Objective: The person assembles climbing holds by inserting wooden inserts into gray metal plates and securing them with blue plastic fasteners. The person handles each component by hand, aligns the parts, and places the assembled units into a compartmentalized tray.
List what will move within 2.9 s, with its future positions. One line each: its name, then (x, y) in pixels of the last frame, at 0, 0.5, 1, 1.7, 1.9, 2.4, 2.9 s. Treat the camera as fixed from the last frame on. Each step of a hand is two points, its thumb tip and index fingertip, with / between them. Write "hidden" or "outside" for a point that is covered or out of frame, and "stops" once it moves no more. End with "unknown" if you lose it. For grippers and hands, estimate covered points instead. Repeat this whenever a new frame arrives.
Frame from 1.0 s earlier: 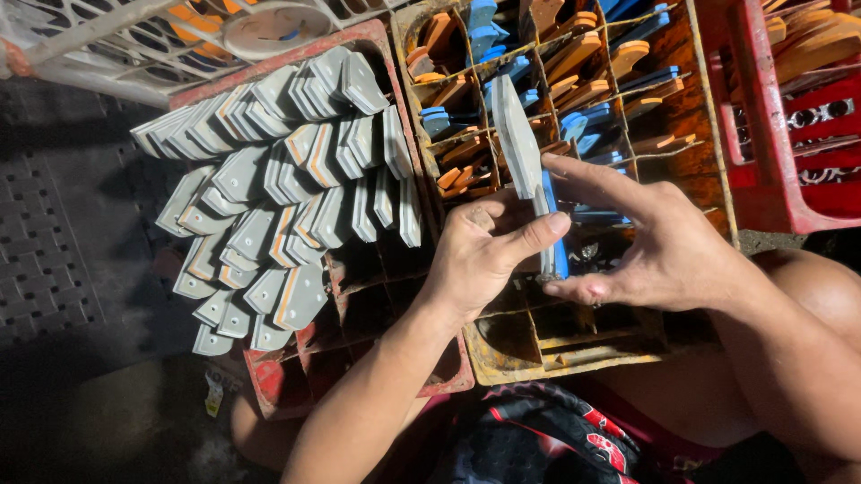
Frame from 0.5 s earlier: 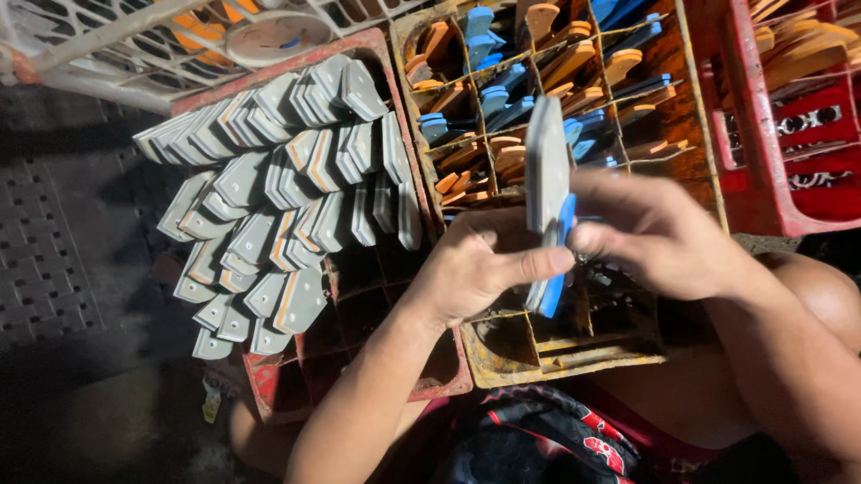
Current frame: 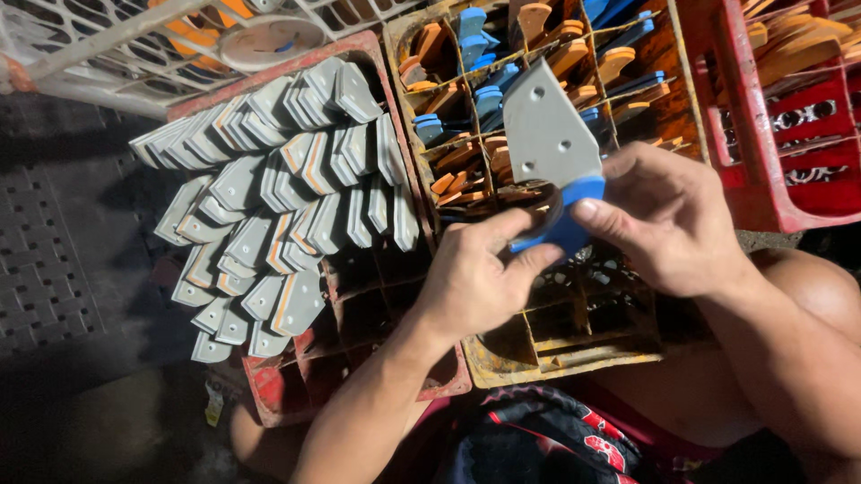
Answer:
gray plate stack with blue handle: (557, 164) (592, 172) (581, 173) (583, 151) (587, 160) (584, 158) (768, 88)
left hand: (558, 251)/(551, 229) (584, 318)/(570, 252) (584, 295)/(563, 232) (569, 256)/(537, 250) (576, 261)/(541, 272) (574, 258)/(543, 261) (562, 204)/(553, 196)
right hand: (584, 213)/(588, 194) (619, 233)/(625, 209) (598, 226)/(618, 218) (603, 189)/(583, 161) (609, 183)/(578, 163) (602, 191)/(572, 157) (745, 112)/(756, 58)

